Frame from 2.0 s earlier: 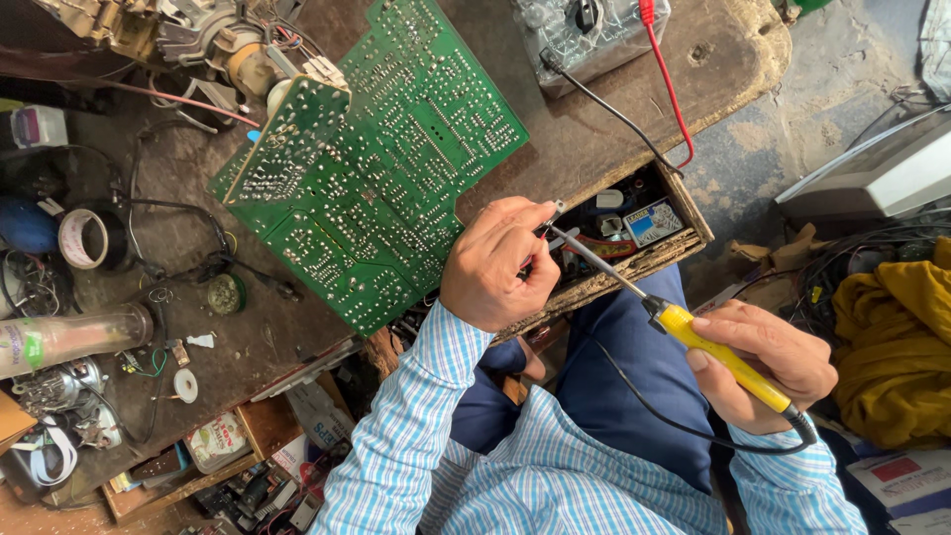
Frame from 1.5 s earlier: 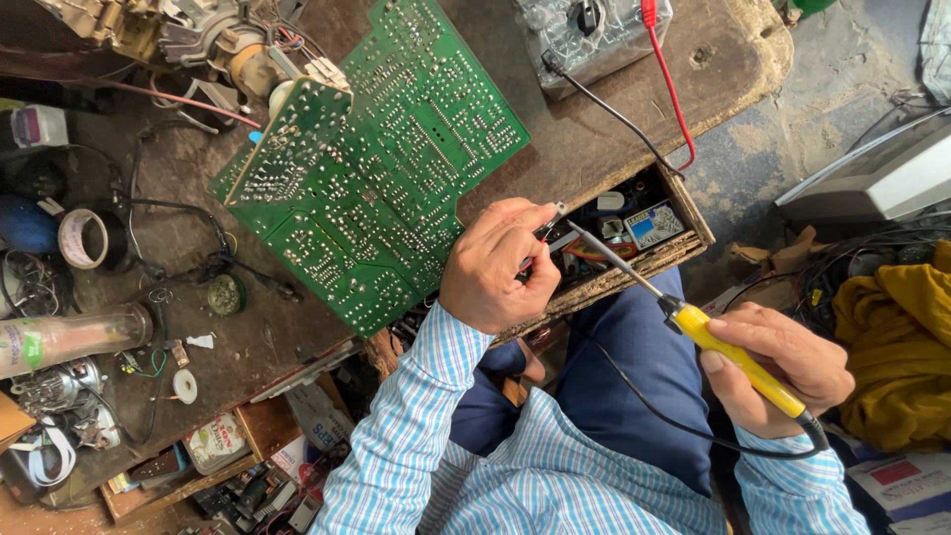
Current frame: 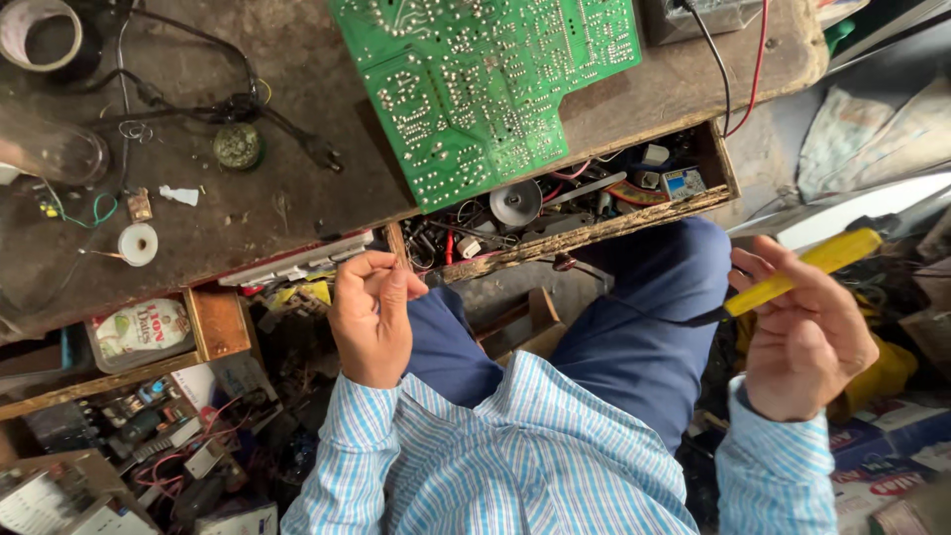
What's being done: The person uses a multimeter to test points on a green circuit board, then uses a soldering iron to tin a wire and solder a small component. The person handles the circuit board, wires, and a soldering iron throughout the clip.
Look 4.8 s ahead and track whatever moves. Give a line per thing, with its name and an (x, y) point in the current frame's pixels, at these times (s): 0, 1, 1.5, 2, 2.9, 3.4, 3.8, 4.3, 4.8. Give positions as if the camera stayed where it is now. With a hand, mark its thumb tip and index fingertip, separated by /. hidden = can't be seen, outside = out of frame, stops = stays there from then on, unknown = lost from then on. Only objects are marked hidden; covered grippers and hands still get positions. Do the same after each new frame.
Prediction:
wooden drawer full of tools and wires: (562, 205) (562, 205) (562, 205) (562, 205) (570, 245) (562, 245) stops
short red wire: hidden (164, 185) (171, 173) hidden hidden hidden (466, 318) (464, 319) (394, 266)
left hand: (399, 268)/(391, 265) (179, 182)/(189, 188) (181, 173)/(190, 179) (309, 245)/(317, 246) (417, 336)/(421, 330) (443, 320)/(441, 320) (467, 318)/(460, 317) stops
right hand: (778, 306)/(791, 265) (535, 208)/(543, 194) (502, 177)/(506, 167) (577, 288)/(584, 255) (574, 337)/(571, 326) (634, 314)/(629, 305) (596, 298)/(611, 284) (628, 295)/(620, 282) (696, 315)/(687, 307)

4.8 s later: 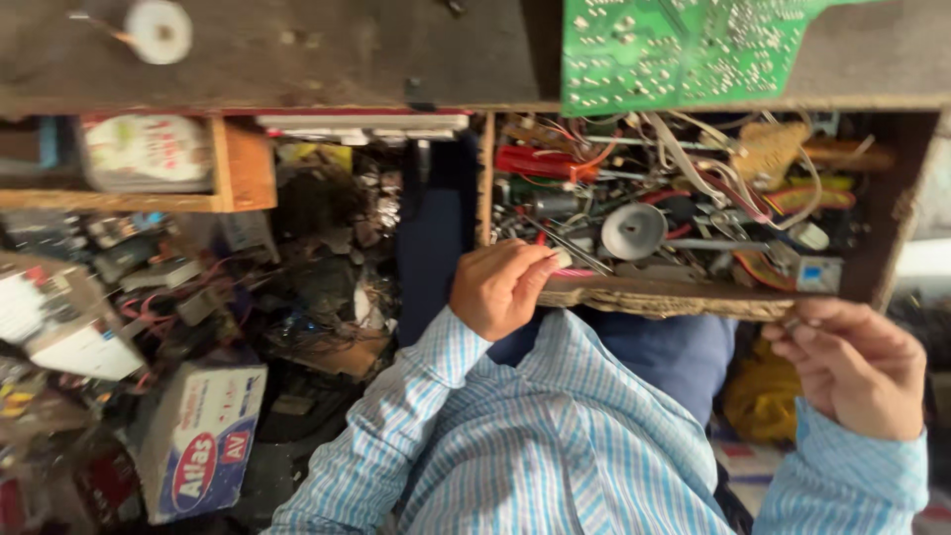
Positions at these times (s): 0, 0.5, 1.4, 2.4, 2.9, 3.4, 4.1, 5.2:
wooden drawer full of tools and wires: (691, 211) (691, 211) (691, 211) (691, 211) (691, 211) (691, 211) (723, 202) (663, 145)
small metal socket component: (789, 321) (772, 343) hidden (753, 265) (683, 250) (690, 260) (397, 236) (262, 248)
short red wire: (496, 165) (429, 24) hidden hidden (425, 55) stops
left hand: (560, 260)/(550, 253) (396, 33)/(410, 29) (749, 353)/(773, 328) (737, 267)/(760, 241) (674, 248)/(694, 227) (685, 264)/(703, 246) (390, 243)/(381, 213) (255, 261)/(242, 235)
right hand: (807, 334)/(803, 323) (798, 355)/(796, 342) (769, 350)/(776, 347) (761, 317)/(781, 310) (697, 295)/(714, 287) (698, 289)/(716, 281) (657, 260)/(753, 264) (753, 304)/(685, 314)

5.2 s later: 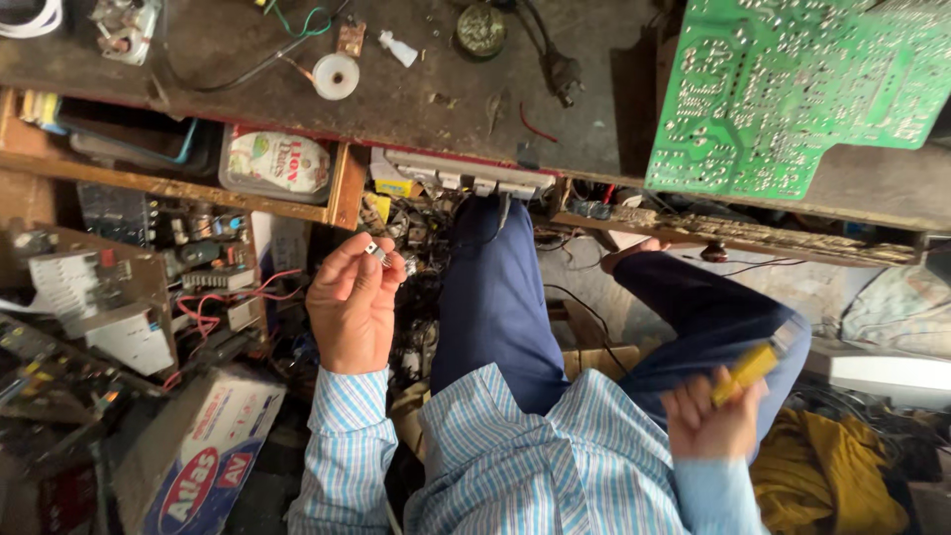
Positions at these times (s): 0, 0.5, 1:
yellow soldering iron: (747, 372) (672, 211) (590, 121)
small metal socket component: (377, 253) (343, 251) (295, 263)
left hand: (369, 262)/(364, 239) (338, 258)/(331, 236) (288, 251)/(283, 231)
right hand: (778, 364)/(721, 367) (716, 262)/(684, 223) (601, 139)/(610, 110)

